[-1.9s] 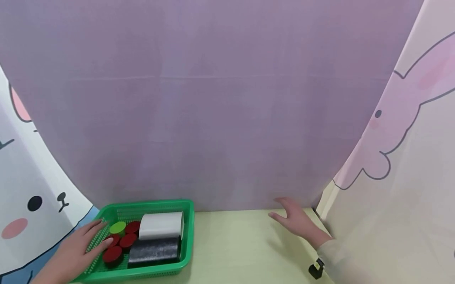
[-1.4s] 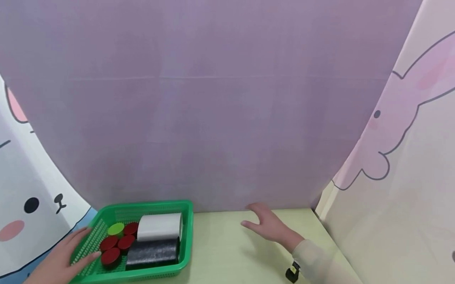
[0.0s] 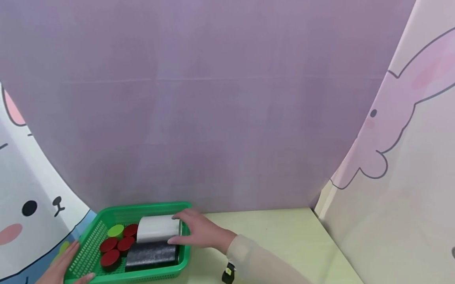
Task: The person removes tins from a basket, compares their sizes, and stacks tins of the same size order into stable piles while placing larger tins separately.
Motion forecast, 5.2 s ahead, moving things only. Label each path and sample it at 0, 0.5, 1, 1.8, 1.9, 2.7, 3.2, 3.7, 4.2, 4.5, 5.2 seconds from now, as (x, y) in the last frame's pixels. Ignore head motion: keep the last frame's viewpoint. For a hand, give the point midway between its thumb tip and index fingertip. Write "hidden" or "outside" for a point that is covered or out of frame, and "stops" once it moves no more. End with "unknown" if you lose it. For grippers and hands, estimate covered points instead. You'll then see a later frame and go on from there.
large black tin: (151, 256) (151, 256) (151, 256) (150, 257) (150, 257) (151, 236) (163, 215) (183, 207) (200, 206) (207, 207) (224, 209)
right hand: (168, 230) (147, 243) (139, 254) (133, 257) (133, 259) (140, 230) (160, 205) (183, 196) (201, 197) (210, 198) (226, 202)

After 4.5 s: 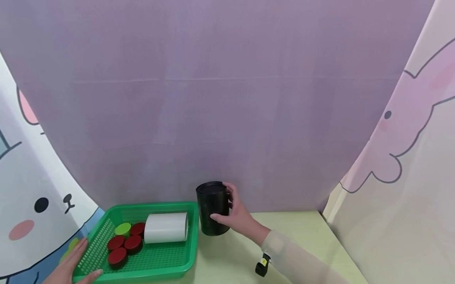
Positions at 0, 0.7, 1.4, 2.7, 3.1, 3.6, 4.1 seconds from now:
large black tin: (213, 208) (230, 211) (230, 212) (228, 216) stops
right hand: (216, 199) (233, 203) (233, 208) (230, 212) stops

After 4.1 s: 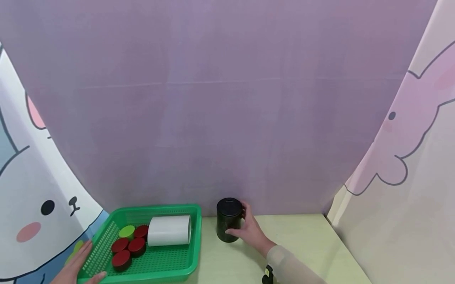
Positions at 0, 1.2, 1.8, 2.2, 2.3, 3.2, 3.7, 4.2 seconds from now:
large white tin: (169, 230) (169, 230) (169, 230) (169, 230) (169, 230) (166, 235) (166, 236) (162, 223)
right hand: (231, 216) (190, 212) (165, 225) (155, 231) (154, 231) (155, 234) (156, 234) (156, 217)

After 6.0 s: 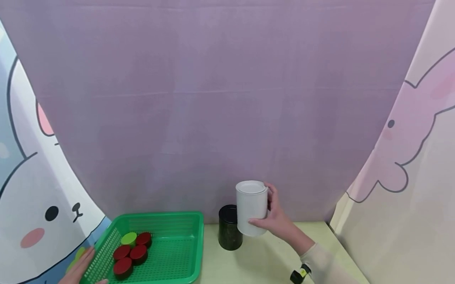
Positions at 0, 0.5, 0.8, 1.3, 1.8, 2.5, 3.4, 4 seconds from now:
large white tin: (252, 208) (260, 205) (261, 206) (262, 212) (260, 219) (258, 224) stops
right hand: (256, 201) (264, 200) (265, 202) (264, 209) (262, 217) (260, 222) (262, 222) (261, 212)

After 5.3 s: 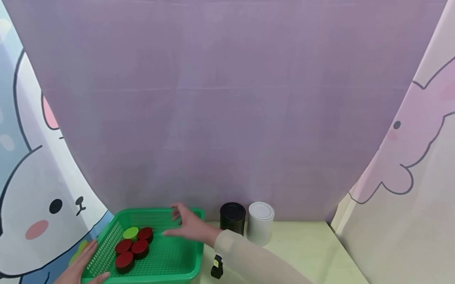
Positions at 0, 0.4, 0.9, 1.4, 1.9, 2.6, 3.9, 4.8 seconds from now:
small red tin: (140, 249) (140, 249) (140, 249) (140, 249) (140, 249) (141, 251) (150, 239) (180, 232)
right hand: (164, 219) (145, 223) (136, 238) (137, 244) (136, 250) (135, 254) (145, 239) (175, 231)

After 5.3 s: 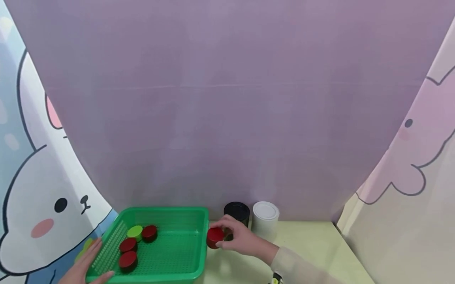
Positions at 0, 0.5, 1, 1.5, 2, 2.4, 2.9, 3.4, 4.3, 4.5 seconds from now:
small red tin: (215, 237) (239, 236) (249, 238) (252, 244) (252, 250) (253, 254) (251, 254) (251, 254) (249, 253) hidden
right hand: (211, 236) (236, 235) (245, 238) (249, 243) (249, 250) (249, 254) (247, 255) (247, 256) (233, 248) (225, 245)

